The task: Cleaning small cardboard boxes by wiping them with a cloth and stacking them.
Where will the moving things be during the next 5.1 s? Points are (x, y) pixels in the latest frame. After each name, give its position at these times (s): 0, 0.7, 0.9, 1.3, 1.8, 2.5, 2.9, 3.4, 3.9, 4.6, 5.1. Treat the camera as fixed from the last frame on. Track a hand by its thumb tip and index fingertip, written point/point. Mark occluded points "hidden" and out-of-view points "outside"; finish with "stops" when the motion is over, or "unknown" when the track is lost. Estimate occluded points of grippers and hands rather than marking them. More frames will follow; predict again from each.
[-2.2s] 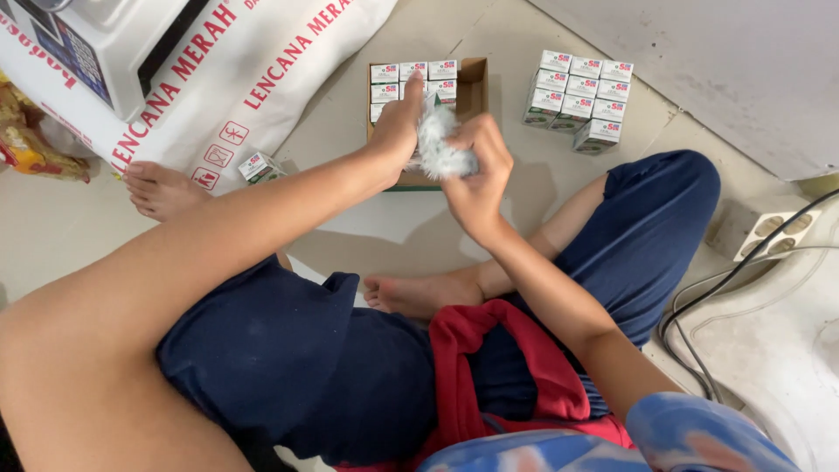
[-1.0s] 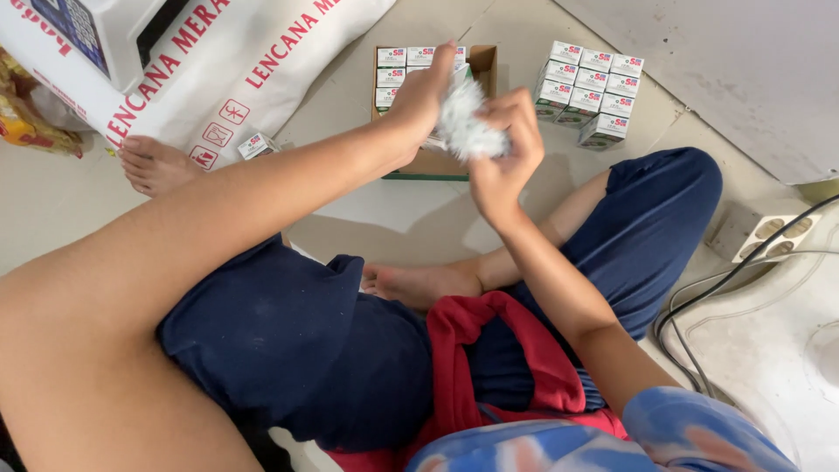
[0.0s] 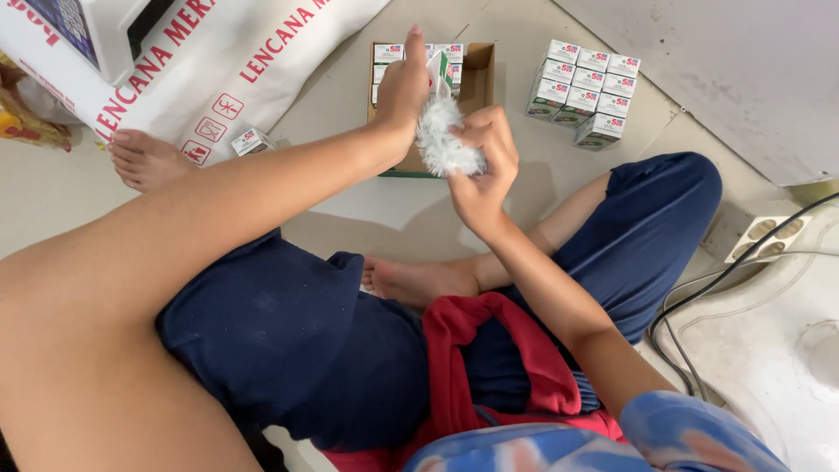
fluffy pale blue cloth: (444, 139) (457, 136) (470, 66) (452, 64) (403, 29) (372, 90) (386, 90) (408, 100) (398, 121) (425, 131) (416, 112)
small white and green carton: (437, 87) (443, 81) (447, 112) (436, 90) (403, 74) (371, 85) (381, 115) (381, 104) (389, 110) (400, 128) (390, 119)
left hand: (415, 31)/(420, 92) (421, 13)/(420, 76) (426, 35)/(443, 94) (413, 22)/(419, 50) outside/(378, 30) (339, 34)/(350, 59) (355, 59)/(373, 85) (357, 59)/(376, 79) (384, 57)/(394, 78) (398, 35)/(409, 111) (366, 27)/(389, 100)
right hand: (444, 145)/(451, 140) (457, 141)/(467, 145) (475, 76)/(482, 75) (495, 69)/(461, 50) (430, 59)/(407, 17) (381, 100)/(374, 86) (392, 98)/(401, 100) (416, 121)/(427, 112) (406, 124)/(404, 127) (425, 139)/(435, 144) (418, 135)/(425, 122)

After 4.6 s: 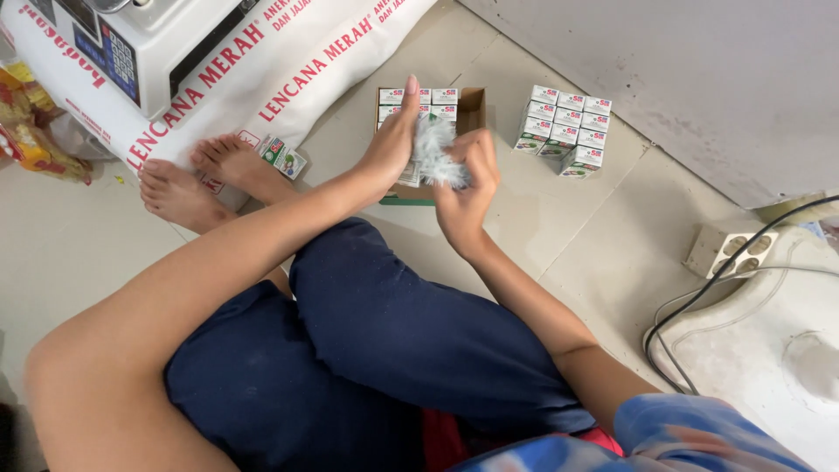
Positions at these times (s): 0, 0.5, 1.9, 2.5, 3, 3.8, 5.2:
fluffy pale blue cloth: (437, 153) (429, 138) (430, 161) (429, 145) (436, 147) (427, 159) (398, 139)
small white and green carton: (414, 152) (405, 145) (404, 145) (405, 160) (409, 158) (404, 155) (394, 125)
left hand: (414, 77)/(422, 139) (388, 70)/(405, 130) (389, 79)/(388, 123) (394, 85)/(415, 143) (391, 82)/(391, 139) (412, 90)/(419, 121) (376, 94)/(396, 112)
right hand: (436, 160)/(445, 164) (430, 157)/(437, 146) (431, 164)/(439, 173) (435, 163)/(441, 152) (443, 167)/(449, 157) (425, 175)/(444, 168) (410, 144)/(396, 146)

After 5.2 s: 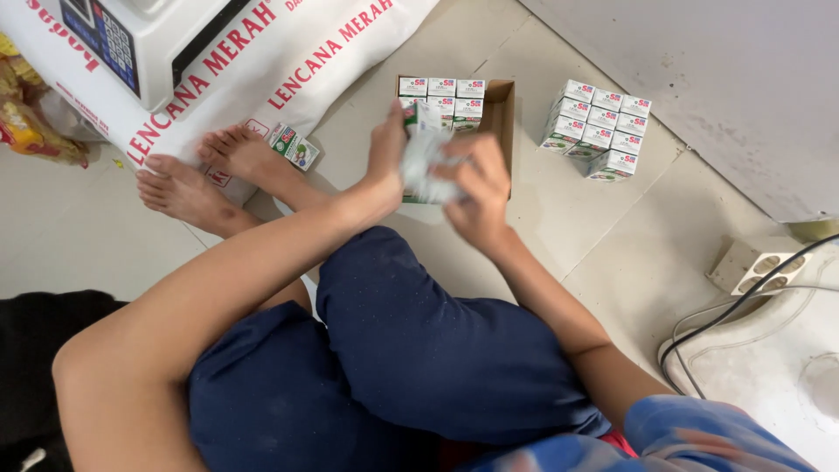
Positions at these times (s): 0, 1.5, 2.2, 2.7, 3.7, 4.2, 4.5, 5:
fluffy pale blue cloth: (430, 164) (447, 185) (470, 162) (443, 210) (525, 167) (520, 182) (522, 193) (519, 169)
small white and green carton: (419, 135) (456, 150) (456, 160) (456, 149) (493, 181) (486, 187) stops
left hand: (403, 103)/(421, 119) (458, 121)/(459, 154) (478, 119)/(483, 146) (447, 109)/(458, 143) (492, 214)/(524, 120) (486, 227)/(528, 121) (487, 226)/(537, 108) (482, 230)/(525, 112)
right hand: (443, 168)/(428, 172) (440, 211)/(443, 221) (471, 204)/(471, 193) (442, 245)/(440, 242) (529, 161)/(527, 176) (527, 210)/(526, 203) (538, 243)/(527, 218) (528, 175)/(522, 181)

